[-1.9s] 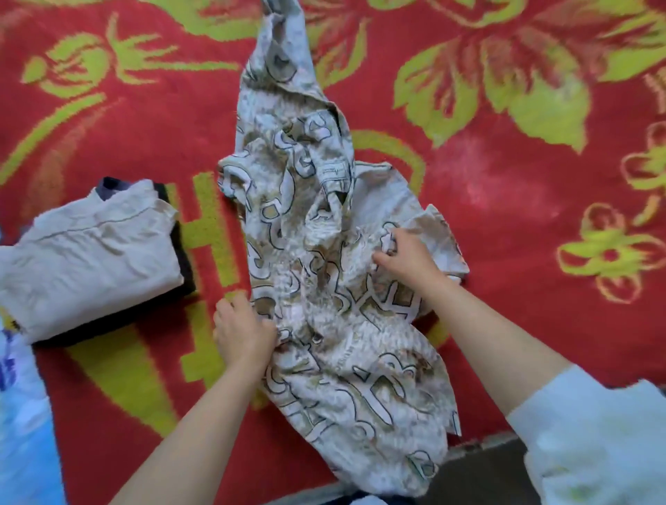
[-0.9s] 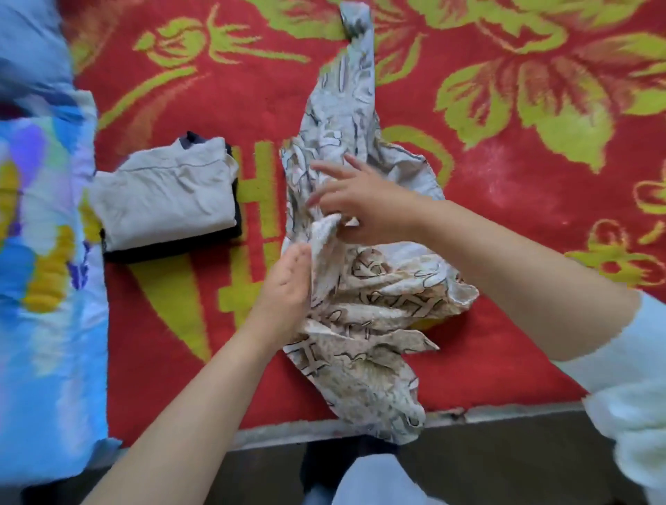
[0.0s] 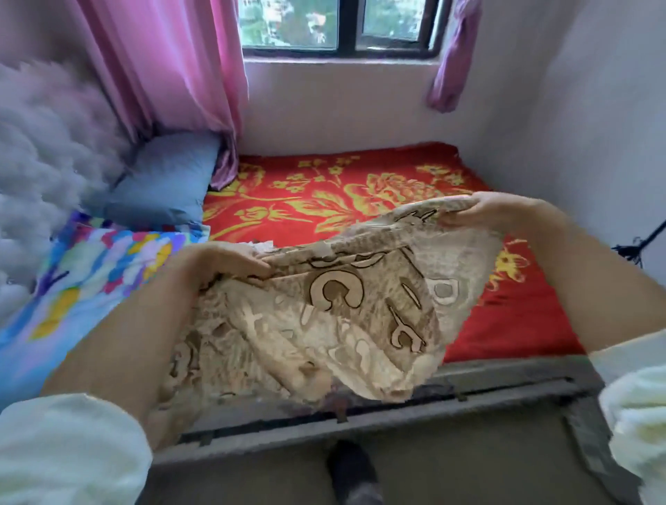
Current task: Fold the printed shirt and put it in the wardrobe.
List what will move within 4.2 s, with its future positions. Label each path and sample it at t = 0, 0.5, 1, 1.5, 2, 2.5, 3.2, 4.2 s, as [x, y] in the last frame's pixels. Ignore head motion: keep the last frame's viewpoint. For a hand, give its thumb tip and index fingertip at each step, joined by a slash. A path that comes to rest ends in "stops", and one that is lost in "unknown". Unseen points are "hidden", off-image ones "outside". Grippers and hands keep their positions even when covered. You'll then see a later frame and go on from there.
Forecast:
beige letter-printed shirt: [338, 307] [364, 308] [354, 266] [352, 256] [358, 240] [356, 286] [351, 270] [343, 289]
left hand: [275, 281]/[270, 278] [257, 221]/[253, 210] [279, 235]/[292, 221] [303, 211]/[309, 211] [339, 178]/[319, 186] [336, 285]/[308, 278] [347, 257]/[350, 259] [312, 336]/[307, 346]
right hand: [438, 224]/[432, 224] [433, 217]/[433, 201] [415, 226]/[409, 221] [405, 206]/[396, 209] [392, 183]/[385, 181] [400, 283]/[403, 292] [361, 253]/[359, 251] [350, 356]/[346, 363]

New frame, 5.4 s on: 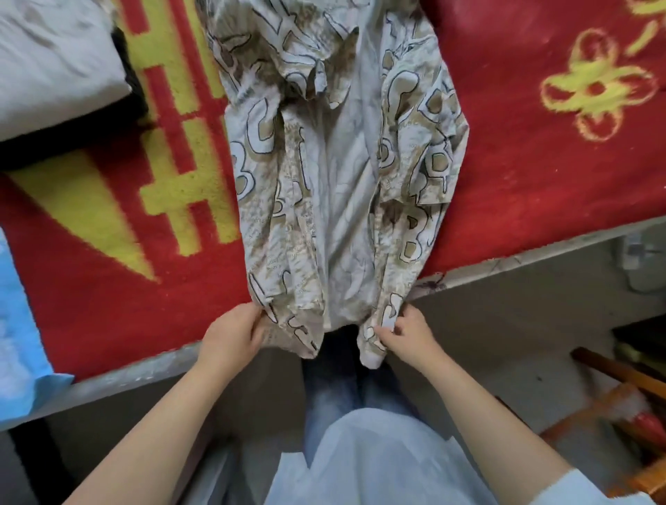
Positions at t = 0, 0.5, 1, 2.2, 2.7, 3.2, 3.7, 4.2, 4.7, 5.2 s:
beige letter-printed shirt: [338, 151] [344, 180] outside [259, 15] [260, 59] outside outside outside outside hidden
stack of folded cream and black clothes: [52, 73] [52, 73] [52, 73] [52, 73] [52, 73] [52, 73] [52, 73] [82, 148] outside outside
left hand: [254, 319]/[251, 323] [297, 373]/[302, 360] outside [241, 66]/[216, 103] [290, 160]/[291, 149] [132, 22]/[187, 26] [207, 51]/[213, 59] outside outside unknown
right hand: [376, 326]/[381, 338] [421, 339]/[414, 336] outside [316, 12]/[327, 4] [294, 28]/[305, 33] [277, 0]/[284, 23] outside/[283, 38] [46, 17]/[139, 26] [48, 104]/[68, 114] unknown

